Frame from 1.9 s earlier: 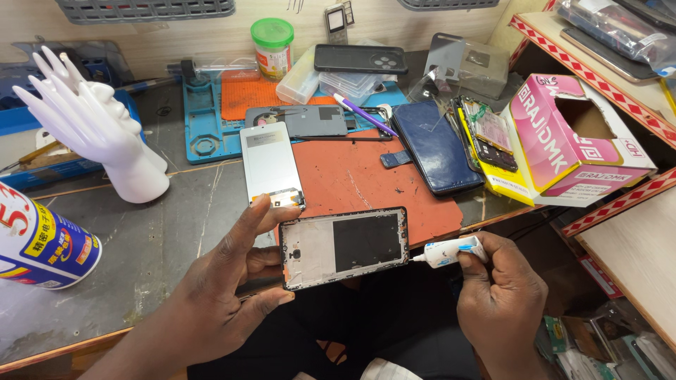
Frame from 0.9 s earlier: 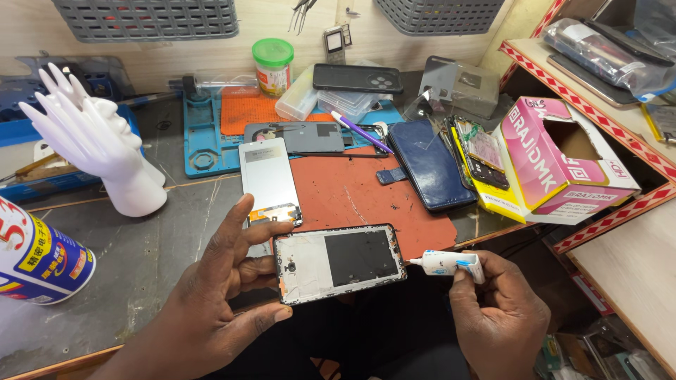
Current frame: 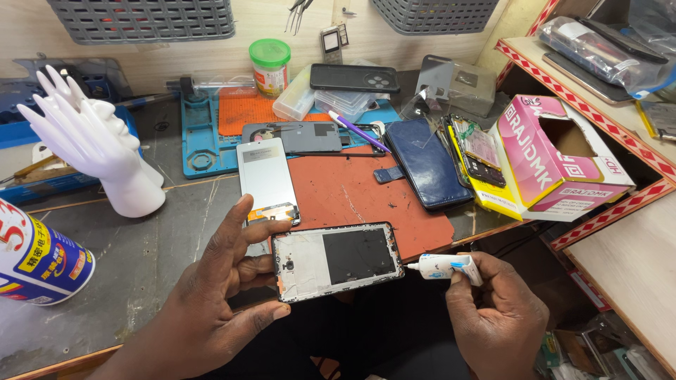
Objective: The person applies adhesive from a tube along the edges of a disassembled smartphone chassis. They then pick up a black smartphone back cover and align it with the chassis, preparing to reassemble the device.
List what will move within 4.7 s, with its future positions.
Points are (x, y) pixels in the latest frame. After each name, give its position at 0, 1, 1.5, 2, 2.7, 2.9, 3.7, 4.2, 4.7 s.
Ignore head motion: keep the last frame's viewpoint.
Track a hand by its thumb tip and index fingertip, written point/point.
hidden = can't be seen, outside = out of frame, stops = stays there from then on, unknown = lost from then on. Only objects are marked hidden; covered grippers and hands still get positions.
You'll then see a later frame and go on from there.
white adhesive tube: (447, 267) (444, 268) (445, 271) (444, 266) (442, 256) (440, 255) (438, 248) (436, 244) (436, 239)
right hand: (455, 272)/(463, 258) (456, 275)/(461, 259) (455, 276)/(463, 260) (453, 273)/(461, 259) (451, 261)/(458, 247) (449, 259)/(458, 245) (447, 253)/(455, 239) (445, 249)/(453, 235) (443, 244)/(451, 231)

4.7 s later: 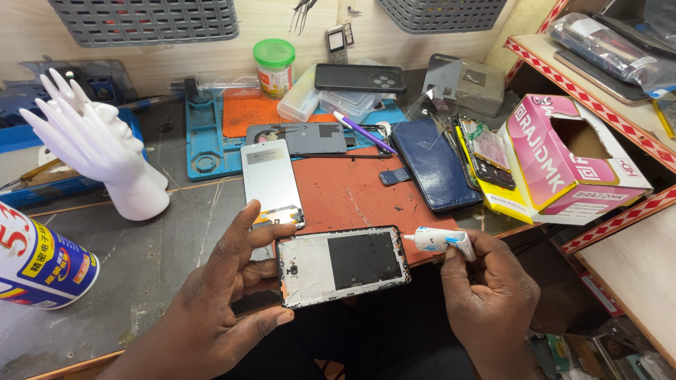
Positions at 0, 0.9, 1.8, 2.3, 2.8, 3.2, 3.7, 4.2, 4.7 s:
smartphone chassis: (343, 266) (343, 265) (343, 264) (341, 264) (341, 264) (340, 264) (339, 263) (336, 257) (337, 253)
white adhesive tube: (443, 241) (446, 252) (449, 261) (451, 269) (452, 273) (449, 276) (399, 275) (336, 278) (331, 279)
left hand: (286, 316)/(251, 202) (287, 315)/(255, 202) (284, 312)/(252, 201) (284, 311)/(252, 200) (284, 312)/(251, 199) (283, 310)/(250, 200) (286, 313)/(254, 198) (280, 303)/(244, 194) (281, 301)/(244, 191)
right hand: (449, 245)/(457, 233) (454, 255)/(462, 242) (457, 264)/(467, 251) (460, 271)/(467, 256) (462, 273)/(470, 260) (459, 278)/(465, 264) (415, 288)/(420, 267) (354, 286)/(361, 266) (348, 284)/(357, 269)

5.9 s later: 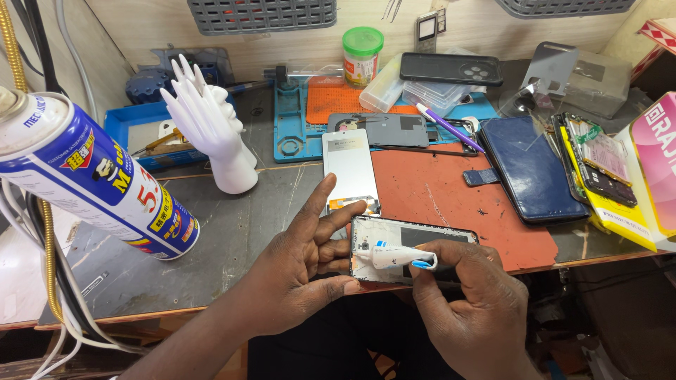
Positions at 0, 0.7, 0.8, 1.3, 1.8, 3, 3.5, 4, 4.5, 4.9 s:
smartphone chassis: (412, 243) (409, 237) (409, 237) (397, 260) (394, 259) (412, 254) (406, 270) (390, 274) (393, 270) (394, 269)
white adhesive tube: (399, 256) (398, 248) (398, 246) (397, 239) (395, 231) (546, 223) (420, 265) (390, 252) (399, 251) (408, 251)
left hand: (354, 285)/(326, 175) (354, 286)/(326, 175) (354, 286)/(326, 176) (354, 286)/(328, 176) (354, 289)/(325, 177) (348, 288)/(317, 172) (356, 305)/(321, 176) stops
right hand: (413, 271)/(423, 257) (414, 261)/(424, 248) (414, 260)/(422, 247) (415, 252)/(427, 238) (412, 247)/(423, 234) (548, 241)/(563, 220) (432, 280)/(449, 260) (401, 270)/(418, 255) (415, 269)/(426, 254) (422, 270)/(437, 255)

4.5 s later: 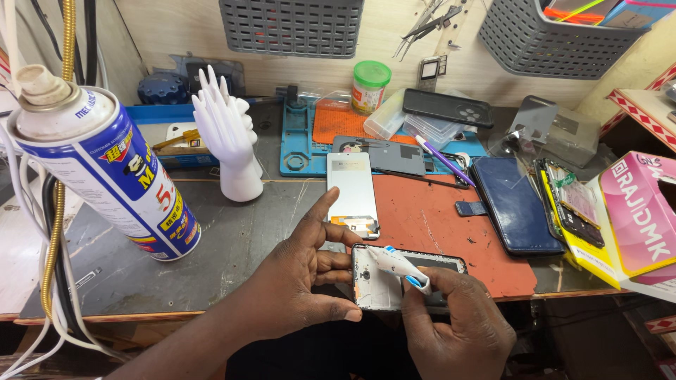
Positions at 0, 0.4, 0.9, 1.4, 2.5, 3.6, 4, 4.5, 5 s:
smartphone chassis: (395, 285) (396, 284) (402, 284) (404, 282) (415, 280) (427, 273) (314, 342) (275, 295) (274, 254)
white adhesive tube: (401, 267) (410, 268) (420, 269) (432, 274) (465, 209) (460, 215) stops
left hand: (359, 315)/(332, 191) (358, 316)/(332, 192) (360, 317)/(333, 192) (359, 316)/(332, 192) (359, 317)/(330, 189) (344, 331)/(329, 192) (311, 225)/(339, 245) (222, 186)/(326, 244) (223, 176)/(296, 198)
right hand: (413, 286)/(424, 273) (419, 288)/(434, 275) (430, 288)/(443, 279) (440, 291)/(455, 279) (475, 215)/(484, 199) (451, 319)/(446, 208) (372, 315)/(311, 277) (350, 289)/(309, 147) (324, 209)/(373, 154)

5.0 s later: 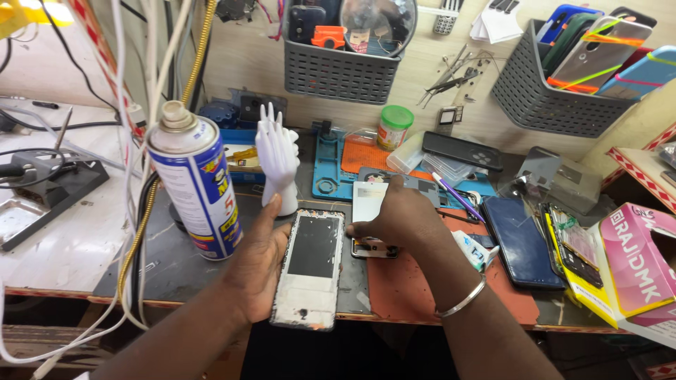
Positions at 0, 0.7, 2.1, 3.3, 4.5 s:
smartphone chassis: (309, 269) (356, 224) (365, 205) hidden hidden
phone display panel with black front and silver back: (370, 214) (443, 183) (394, 196) (388, 194) (383, 188)
left hand: (275, 196)/(331, 221) (315, 157)/(361, 181) (351, 138)/(394, 146) (357, 148)/(389, 149) (373, 163)/(382, 153)
right hand: (351, 233)/(398, 188) (457, 172)/(427, 151) (402, 208)/(402, 168) (396, 207)/(402, 167) (407, 192)/(395, 200)

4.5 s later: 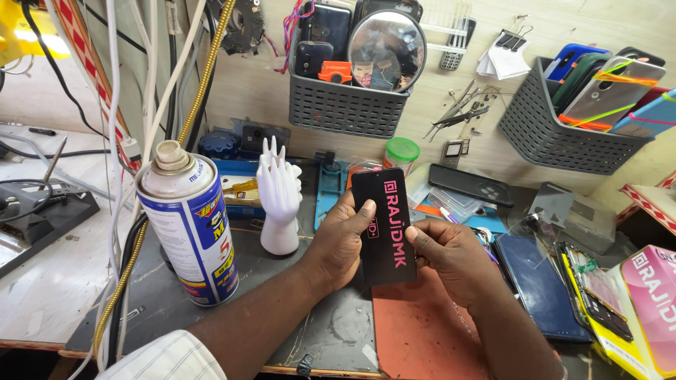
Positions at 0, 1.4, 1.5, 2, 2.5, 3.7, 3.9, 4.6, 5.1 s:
smartphone chassis: hidden hidden hidden (391, 208) (371, 227) stops
phone display panel with black front and silver back: (384, 226) (374, 221) (379, 220) (383, 196) hidden hidden hidden hidden hidden
left hand: (374, 201)/(383, 190) (374, 210)/(374, 196) (379, 211)/(379, 192) (395, 212)/(386, 205) (381, 225)/(389, 212) (378, 241)/(393, 206) stops
right hand: (410, 230)/(397, 238) (399, 259)/(390, 246) (397, 254)/(390, 246) (400, 232)/(403, 224) (429, 232)/(423, 216) (413, 261)/(398, 243) (414, 263)/(400, 241) (415, 260)/(399, 242) (416, 266)/(403, 243)

